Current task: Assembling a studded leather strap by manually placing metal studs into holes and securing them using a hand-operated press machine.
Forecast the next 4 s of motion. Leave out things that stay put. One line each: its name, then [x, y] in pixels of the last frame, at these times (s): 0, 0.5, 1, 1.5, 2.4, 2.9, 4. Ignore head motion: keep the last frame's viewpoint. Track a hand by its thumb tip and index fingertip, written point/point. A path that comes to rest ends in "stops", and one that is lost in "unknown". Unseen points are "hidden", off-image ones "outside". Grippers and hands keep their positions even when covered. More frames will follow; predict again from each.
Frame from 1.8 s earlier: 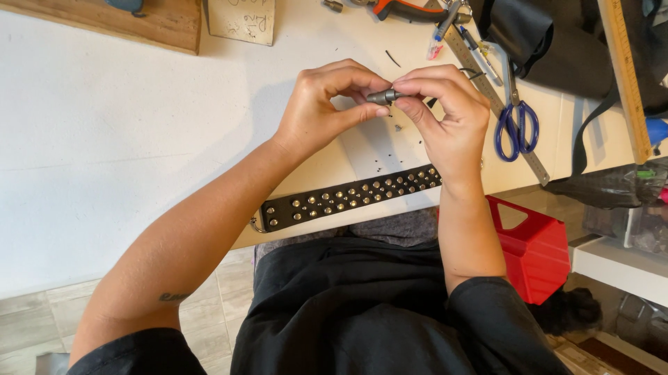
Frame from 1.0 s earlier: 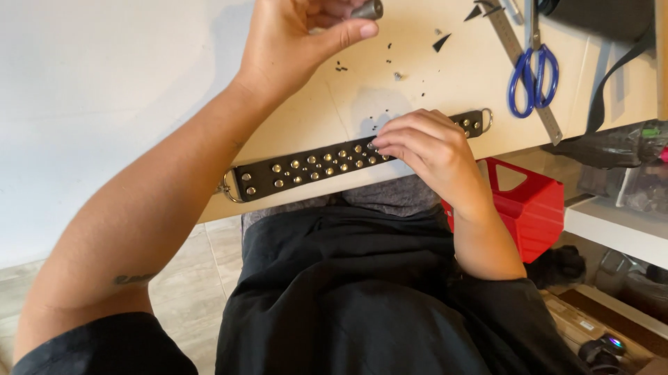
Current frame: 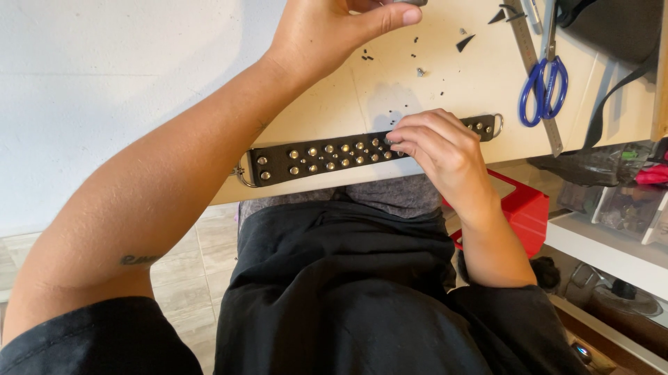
large cylindrical steel die: [411, 2] [410, 4] [415, 63] [411, 56] [398, 52] [389, 36] [369, 19]
small threaded steel die: [388, 141] [409, 105] [409, 105] [409, 105] [409, 105] [409, 105] outside
small steel die: hidden [437, 97] [402, 130] [391, 138] outside hidden hidden
left hand: [418, 15]/outside [415, 27]/outside [418, 81]/[424, 53] [414, 78]/[422, 48] [404, 74]/[410, 44] [391, 52]/[394, 26] [362, 30]/[374, 10]
right hand: [394, 139]/[392, 134] [426, 102]/[441, 74] [402, 136]/[420, 123] [391, 145]/[410, 113] outside unknown

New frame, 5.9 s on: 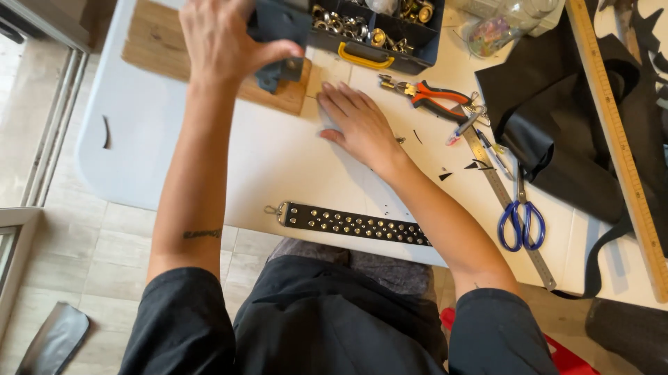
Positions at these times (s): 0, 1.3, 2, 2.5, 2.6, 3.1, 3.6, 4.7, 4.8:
right hand: [319, 135]/[321, 95] [334, 157]/[347, 148] [319, 149]/[334, 134] [304, 157]/[323, 125] [313, 156]/[320, 132] [306, 166]/[319, 139] [312, 162]/[327, 135] [313, 161]/[326, 154] [313, 159]/[322, 157]

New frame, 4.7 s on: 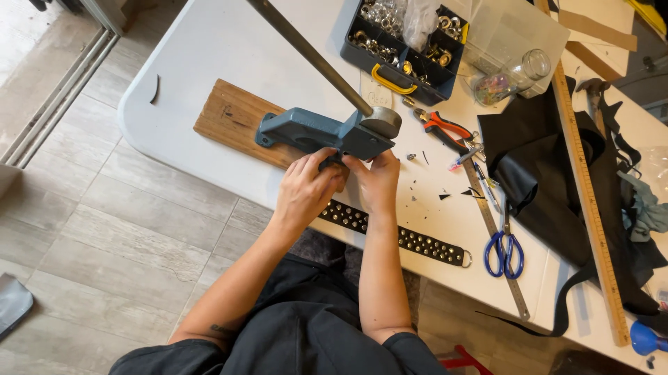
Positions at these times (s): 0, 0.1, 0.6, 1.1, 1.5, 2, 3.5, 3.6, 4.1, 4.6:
large cylindrical steel die: [397, 161] [397, 161] [397, 161] [397, 161] [397, 161] [397, 161] [349, 160] stops
right hand: [342, 155]/[356, 151] [343, 153]/[352, 153] [344, 156]/[356, 154] [343, 152]/[349, 149] [357, 148]/[370, 147] [405, 138]/[402, 125] [350, 157]/[364, 158] [351, 156]/[365, 160] [352, 154]/[360, 154] [416, 167]/[427, 149]

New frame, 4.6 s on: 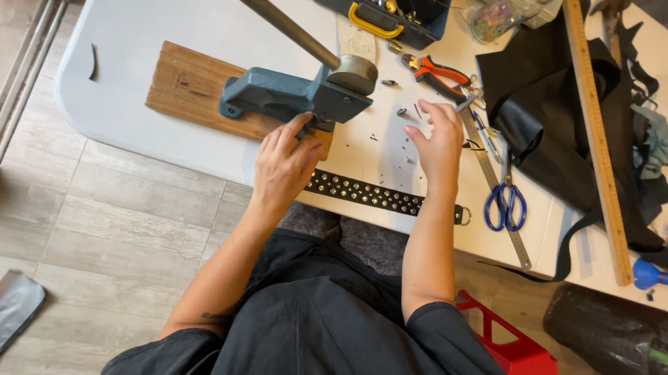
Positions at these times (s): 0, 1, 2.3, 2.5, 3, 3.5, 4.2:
small threaded steel die: [402, 112] [342, 123] hidden hidden hidden hidden hidden
left hand: [321, 142]/[316, 142] [311, 136]/[322, 119] [329, 125]/[319, 134] [329, 127]/[318, 138] [310, 141]/[322, 117] [296, 159]/[316, 113] [294, 152]/[319, 115]
right hand: [405, 125]/[416, 103] [332, 117]/[341, 117] [329, 117]/[336, 109] [335, 117]/[332, 107] [349, 157]/[373, 116] [342, 188]/[377, 129] [341, 178]/[380, 126]

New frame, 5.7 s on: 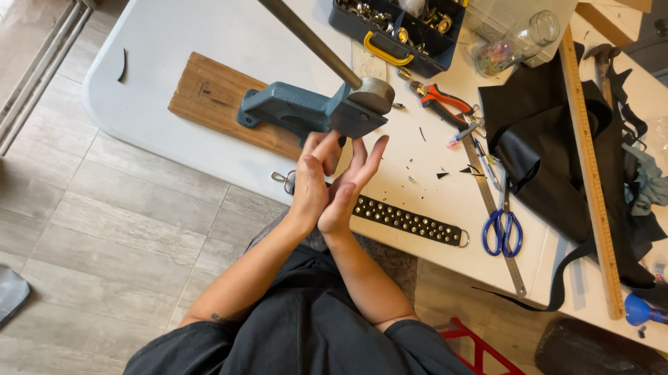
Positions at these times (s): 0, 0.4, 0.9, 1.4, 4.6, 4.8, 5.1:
blue hand press on wooden base: [304, 109] [304, 109] [304, 109] [304, 109] hidden [288, 99] [293, 97]
studded black leather strap: [380, 213] [380, 213] [380, 214] [381, 203] [380, 184] stops
left hand: [303, 161]/[343, 133] [311, 162]/[339, 130] [301, 196]/[284, 176] [326, 163]/[318, 151] [313, 127]/[323, 121] [312, 128]/[324, 122] [320, 127]/[326, 122]
right hand: [350, 190]/[388, 140] [369, 187]/[390, 126] [308, 195]/[325, 166] [339, 155]/[343, 146] unknown

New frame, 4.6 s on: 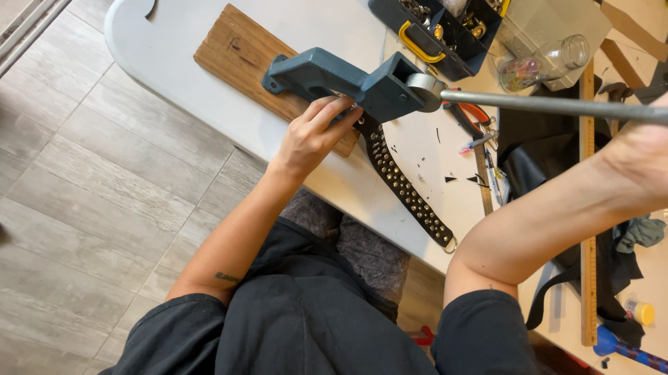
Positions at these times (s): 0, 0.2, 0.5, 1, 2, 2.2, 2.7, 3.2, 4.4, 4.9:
blue hand press on wooden base: hidden [332, 79] [341, 77] [342, 78] [334, 69] [339, 87] [332, 101] [335, 94] hidden [341, 90]
studded black leather strap: [399, 183] [397, 182] [401, 183] [412, 178] [412, 178] [412, 178] [412, 178] [412, 178] [420, 189] [414, 184]
left hand: [346, 113]/[357, 109] [345, 114]/[358, 111] [353, 115]/[359, 111] [285, 32]/[273, 30] [280, 29]/[267, 29] [278, 80]/[265, 47] [262, 121]/[277, 52] [265, 117]/[285, 51] [371, 121]/[377, 122] [369, 118]/[373, 119]

